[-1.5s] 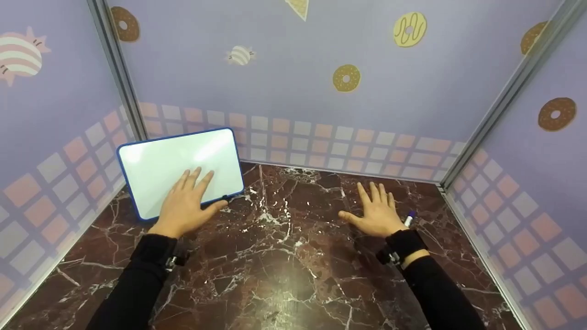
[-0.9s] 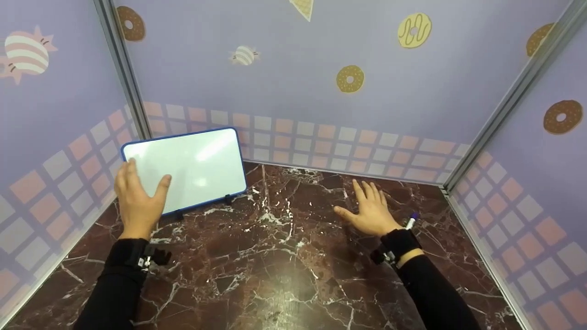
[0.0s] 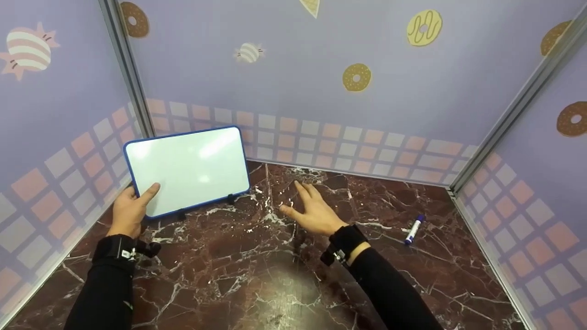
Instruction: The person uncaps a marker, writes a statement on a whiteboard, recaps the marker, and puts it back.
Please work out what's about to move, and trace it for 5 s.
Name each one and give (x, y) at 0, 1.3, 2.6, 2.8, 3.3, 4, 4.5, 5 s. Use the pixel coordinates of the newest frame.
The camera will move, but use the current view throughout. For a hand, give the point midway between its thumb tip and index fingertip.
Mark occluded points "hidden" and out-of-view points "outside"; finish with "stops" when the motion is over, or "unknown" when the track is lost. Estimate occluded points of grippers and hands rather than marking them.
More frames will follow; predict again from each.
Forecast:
blue-framed whiteboard: (188, 171) (187, 171) (224, 185) (234, 187) (265, 194) (291, 197) (305, 199) (317, 201)
left hand: (154, 182) (161, 186) (194, 194) (204, 195) (232, 198) (258, 202) (271, 204) (283, 205)
right hand: (286, 190) (285, 191) (283, 188) (287, 188) (306, 188) (326, 193) (338, 195) (349, 197)

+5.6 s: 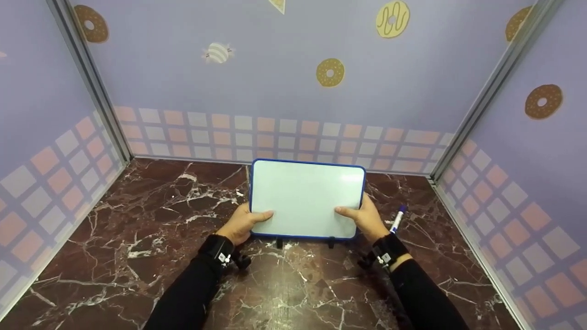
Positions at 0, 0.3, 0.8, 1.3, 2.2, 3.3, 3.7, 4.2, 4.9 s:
white marker pen: (397, 220) (397, 220) (397, 220) (397, 220) (397, 220) (398, 220) (394, 218) (387, 196) (350, 188)
blue marker cap: (404, 209) (404, 209) (404, 209) (404, 209) (404, 209) (403, 209) (393, 206) (385, 180) (345, 171)
left hand: (272, 207) (272, 207) (268, 209) (266, 210) (259, 203) (260, 205) (259, 205) (259, 206) (254, 199)
right hand: (339, 195) (338, 195) (334, 196) (333, 198) (343, 196) (390, 220) (388, 225) (384, 203) (349, 200)

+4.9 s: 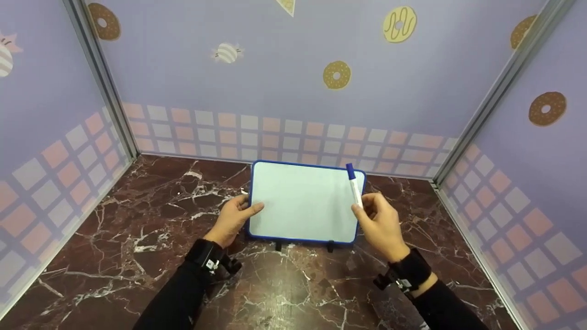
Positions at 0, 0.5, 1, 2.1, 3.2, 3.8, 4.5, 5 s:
white marker pen: (355, 188) (325, 201) (305, 214) (301, 224) (299, 229) (299, 229) (299, 231) (322, 235)
blue marker cap: (350, 171) (318, 184) (295, 197) (289, 214) (289, 223) (289, 224) (260, 208) (241, 197)
left hand: (259, 197) (229, 174) (266, 186) (293, 210) (283, 215) (283, 216) unknown
right hand: (353, 200) (326, 214) (306, 226) (299, 227) (296, 233) (297, 234) (303, 240) (324, 242)

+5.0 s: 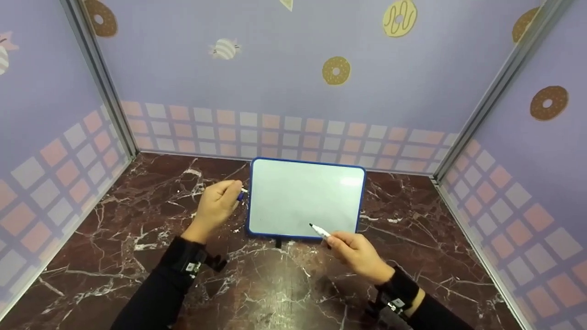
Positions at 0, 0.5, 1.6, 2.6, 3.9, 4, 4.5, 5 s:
white marker pen: (322, 232) (321, 228) (320, 224) stops
blue marker cap: (240, 195) (238, 201) (187, 210) (178, 218) stops
left hand: (233, 188) (231, 192) (190, 207) (180, 217) (259, 195) (262, 197) (267, 201) (267, 204)
right hand: (324, 239) (322, 237) (321, 233) (321, 233) (321, 231) stops

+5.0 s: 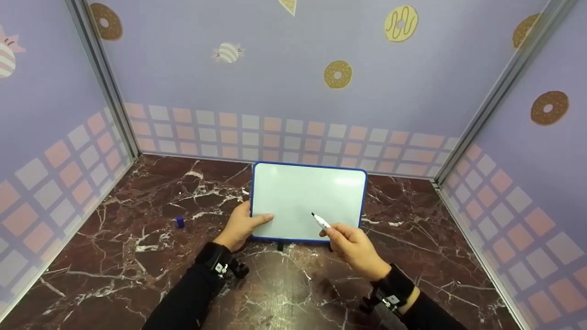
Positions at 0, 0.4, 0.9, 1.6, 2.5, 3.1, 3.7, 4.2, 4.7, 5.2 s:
white marker pen: (323, 223) (314, 216) (294, 205) (282, 199) (273, 195) (272, 194) (271, 193) (272, 193) (272, 199) (271, 207)
left hand: (269, 206) (270, 206) (269, 204) (258, 200) stops
right hand: (321, 230) (311, 224) (291, 210) (279, 203) (272, 199) (271, 198) (270, 198) (271, 198) (270, 203) (270, 212)

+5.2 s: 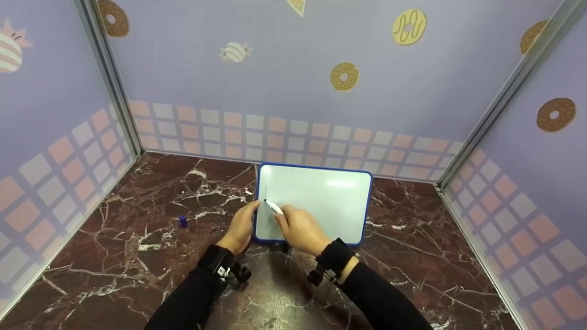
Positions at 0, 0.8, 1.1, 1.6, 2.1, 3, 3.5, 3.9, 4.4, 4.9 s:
white marker pen: (275, 208) (276, 216) (276, 219) (276, 220) (277, 213) (277, 208) (276, 209) (277, 208) (282, 208) (285, 208)
right hand: (274, 213) (274, 221) (274, 223) (274, 225) (276, 218) (274, 212) (274, 214) (275, 213) (280, 213) (283, 214)

